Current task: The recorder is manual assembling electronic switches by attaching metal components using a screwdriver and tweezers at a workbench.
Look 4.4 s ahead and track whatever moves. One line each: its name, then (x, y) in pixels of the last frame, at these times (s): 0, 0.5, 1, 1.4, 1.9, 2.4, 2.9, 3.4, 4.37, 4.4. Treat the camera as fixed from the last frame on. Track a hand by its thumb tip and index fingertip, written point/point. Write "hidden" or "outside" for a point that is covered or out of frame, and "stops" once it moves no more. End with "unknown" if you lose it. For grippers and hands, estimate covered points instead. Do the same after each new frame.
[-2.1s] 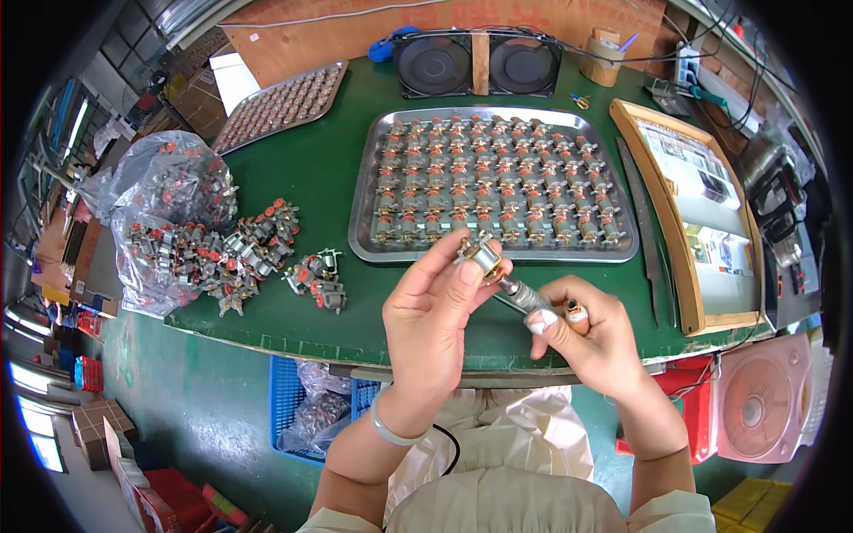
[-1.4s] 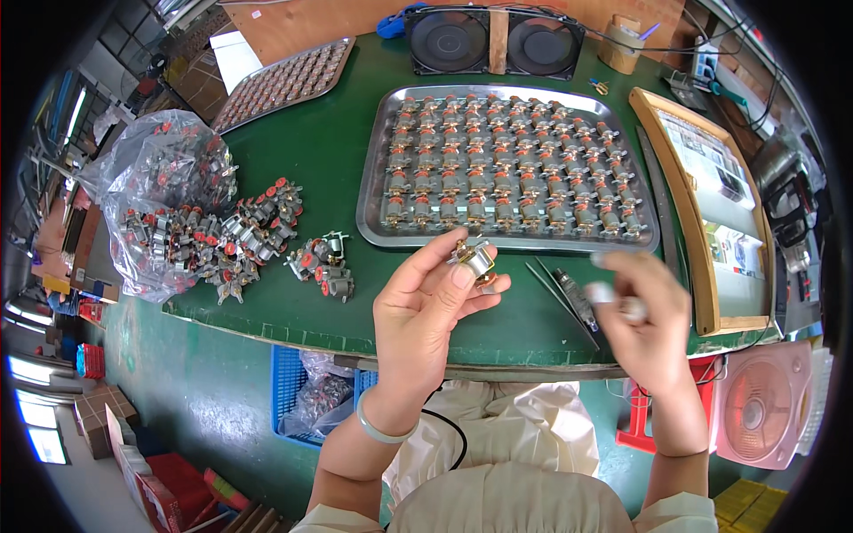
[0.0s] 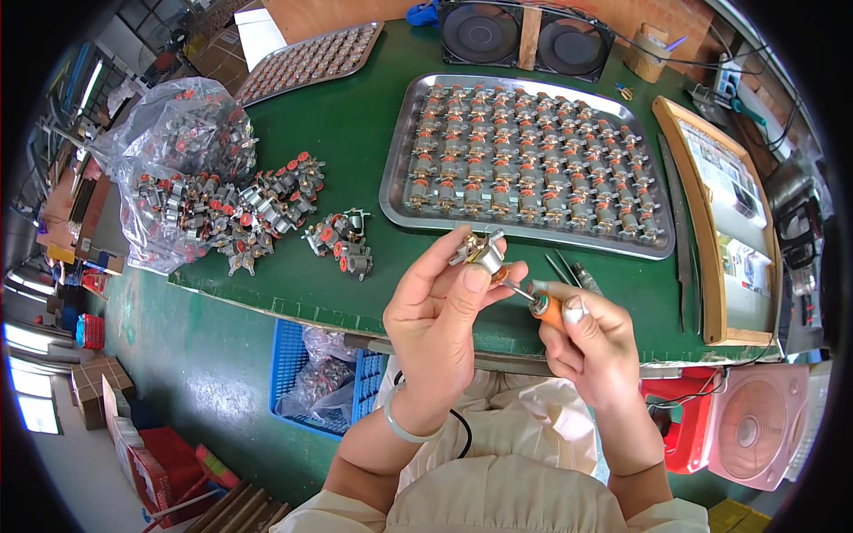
right hand: (568, 313)/(541, 289) (565, 319)/(542, 305) (560, 328)/(541, 307) (566, 316)/(550, 308) (559, 305)/(534, 308) (560, 313)/(529, 307) (544, 335)/(529, 298) (547, 321)/(555, 300) (573, 307)/(545, 307) (574, 308)/(546, 306)

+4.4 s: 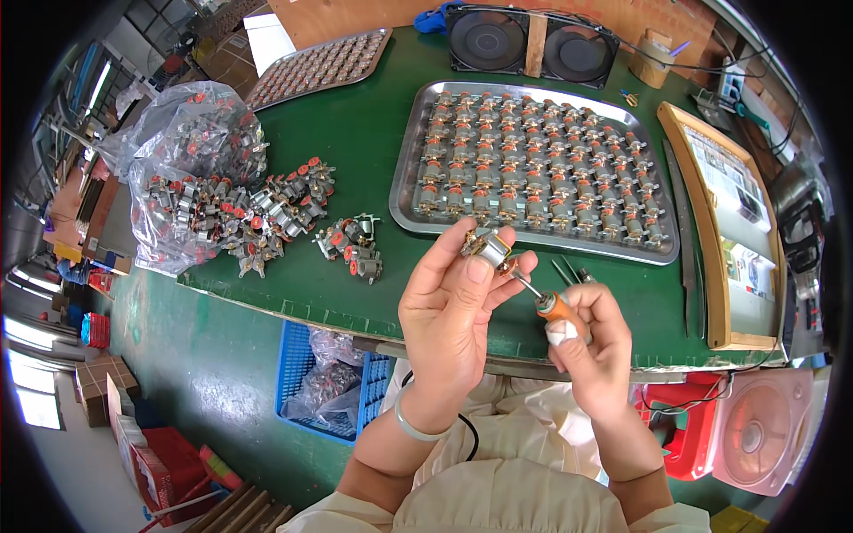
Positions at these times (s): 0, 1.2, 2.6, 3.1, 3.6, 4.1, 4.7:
metal switch assembly: (490, 248) (523, 297) (527, 297) (525, 296) (525, 296) (528, 292) (538, 292)
orange-handled screwdriver: (556, 310) (590, 271) (567, 248) (563, 240) (558, 237) (614, 259) (620, 283)
left hand: (471, 266)/(461, 217) (519, 313)/(524, 279) (524, 311)/(527, 281) (523, 310)/(527, 280) (523, 310)/(526, 280) (521, 307)/(524, 275) (510, 275)/(536, 257)
right hand: (574, 312)/(547, 310) (595, 284)/(614, 205) (572, 229)/(575, 177) (575, 227)/(568, 167) (575, 229)/(562, 169) (609, 228)/(619, 236) (578, 278)/(566, 262)

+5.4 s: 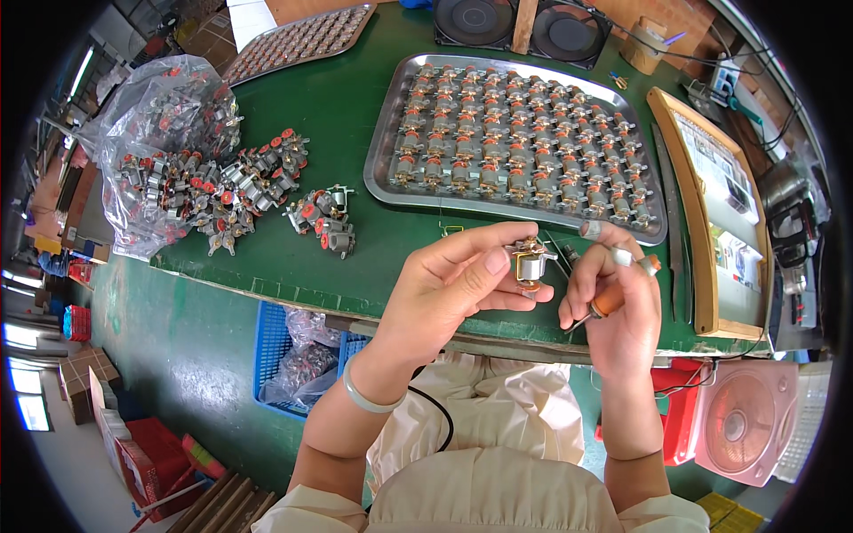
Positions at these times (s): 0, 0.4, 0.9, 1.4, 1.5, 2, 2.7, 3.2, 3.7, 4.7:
metal switch assembly: (529, 264) (533, 264) (519, 258) (524, 292) (520, 291) (518, 290) (521, 288) (518, 266) (531, 280) (505, 251)
orange-handled screwdriver: (612, 297) (637, 306) (655, 279) (630, 265) (612, 262) (586, 251) (602, 249) (612, 284) (611, 275) (599, 313)
left hand: (501, 248)/(525, 225) (516, 269)/(528, 223) (492, 245)/(516, 220) (513, 303)/(524, 273) (513, 303)/(523, 275) (509, 302)/(520, 272) (514, 302)/(520, 274) (491, 255)/(511, 230) (503, 260)/(529, 242) (478, 243)/(494, 212)
right hand: (624, 249)/(589, 233) (668, 263)/(623, 266) (670, 285)/(658, 256) (625, 279)/(658, 205) (609, 278)/(650, 195) (590, 274)/(609, 179) (566, 248)/(605, 220) (578, 286)/(581, 270) (570, 263)/(560, 249) (627, 312)/(588, 292)

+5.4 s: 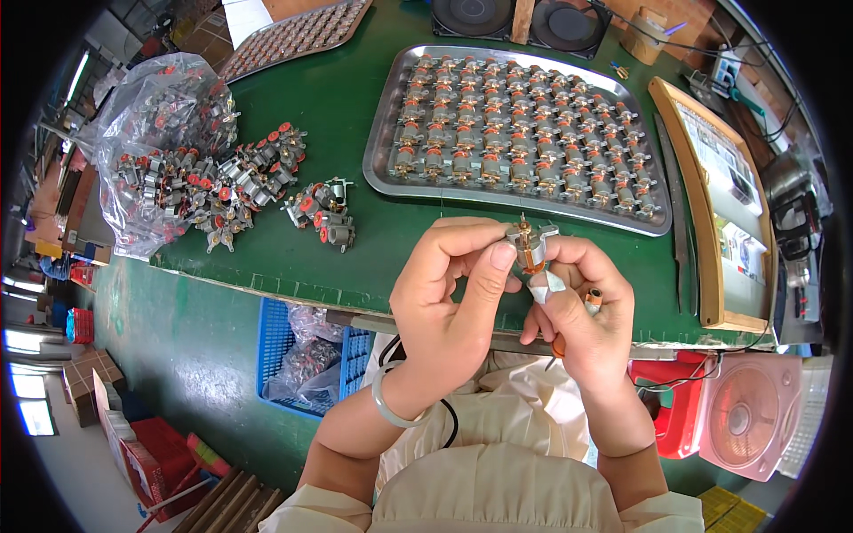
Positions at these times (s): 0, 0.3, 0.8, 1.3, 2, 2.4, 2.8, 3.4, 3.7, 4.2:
metal switch assembly: (529, 247) (532, 240) (526, 235) (511, 234) (509, 241) (521, 243) (508, 237) (516, 242) (521, 245) (608, 108)
orange-handled screwdriver: (578, 320) (581, 298) (587, 297) (601, 298) (613, 289) (607, 300) (602, 311) (612, 297) hidden hidden
metal tweezers: (577, 276) (577, 276) (577, 276) (577, 276) (566, 257) (563, 278) (548, 278) (571, 310) (556, 284) (567, 287)
left hand: (508, 251)/(504, 235) (510, 250)/(502, 234) (503, 244)/(500, 225) (480, 233)/(489, 215) (492, 246)/(489, 240) (509, 259)/(503, 243) (506, 260)/(495, 246) (511, 275)/(492, 235) (517, 272)/(499, 224) (521, 266)/(479, 181)
right hand: (537, 290)/(534, 249) (539, 281)/(536, 244) (540, 275)/(545, 244) (554, 272)/(557, 243) (577, 280)/(586, 261) (572, 288)/(569, 264) (561, 304)/(556, 280) (571, 308)/(549, 295) (549, 286)/(564, 265) (636, 131)/(627, 115)

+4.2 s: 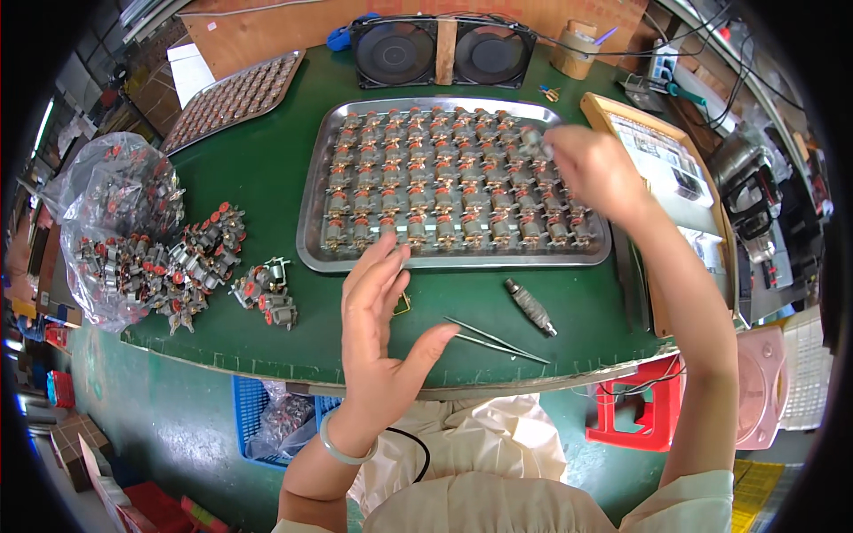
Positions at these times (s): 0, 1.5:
left hand: (451, 327)/(398, 256) (269, 320)/(263, 300)
right hand: (565, 159)/(554, 146) (294, 335)/(313, 307)

